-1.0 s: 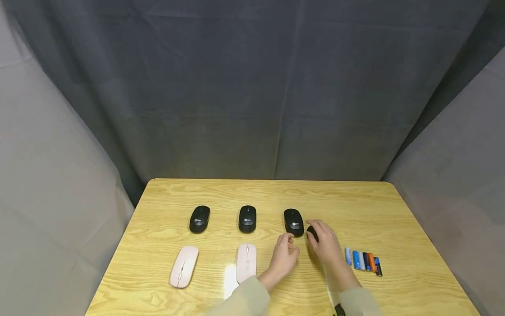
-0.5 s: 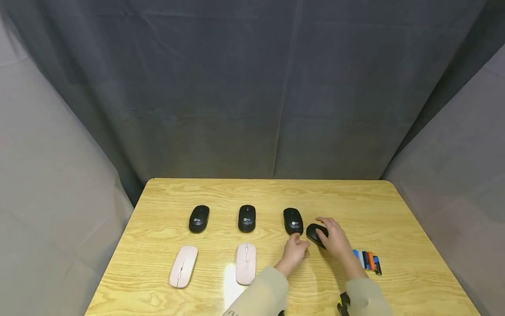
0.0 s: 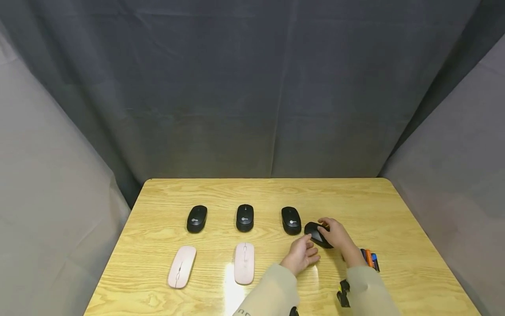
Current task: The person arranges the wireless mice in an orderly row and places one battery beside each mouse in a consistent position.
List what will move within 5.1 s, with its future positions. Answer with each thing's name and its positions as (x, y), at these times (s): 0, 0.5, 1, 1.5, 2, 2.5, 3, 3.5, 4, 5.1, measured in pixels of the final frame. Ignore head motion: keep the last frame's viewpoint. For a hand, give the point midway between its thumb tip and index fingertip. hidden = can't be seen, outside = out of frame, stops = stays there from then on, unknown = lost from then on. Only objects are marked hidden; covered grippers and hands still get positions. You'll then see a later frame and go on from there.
black wireless mouse: (317, 234) (319, 235) (318, 237) (311, 244) (305, 253) (301, 263) (301, 266) (301, 268) (302, 269) (313, 258)
left hand: (315, 234) (315, 234) (315, 237) (313, 241) (305, 246) (301, 253) (300, 254) (299, 257) (299, 257) (325, 232)
right hand: (324, 222) (324, 224) (324, 226) (322, 232) (317, 241) (314, 251) (313, 254) (314, 256) (314, 256) (350, 243)

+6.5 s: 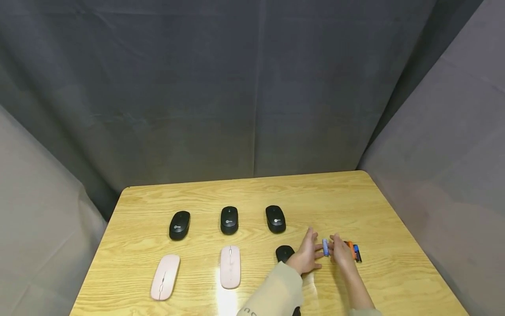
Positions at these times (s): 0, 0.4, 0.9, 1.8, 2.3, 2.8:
light blue battery: (326, 248) (324, 253) (323, 258) (318, 250) (300, 240) (276, 235)
left hand: (321, 228) (321, 233) (323, 240) (322, 239) (305, 231) (281, 226)
right hand: (339, 233) (332, 244) (331, 252) (324, 241) (308, 233) (283, 229)

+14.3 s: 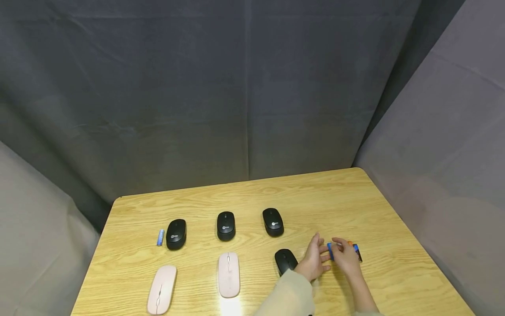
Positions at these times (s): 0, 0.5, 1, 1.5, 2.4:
bright blue battery: (331, 251) (329, 252) (325, 247) (315, 237) (272, 223)
left hand: (327, 234) (328, 237) (327, 234) (319, 226) (275, 213)
right hand: (337, 239) (336, 243) (334, 240) (323, 230) (280, 212)

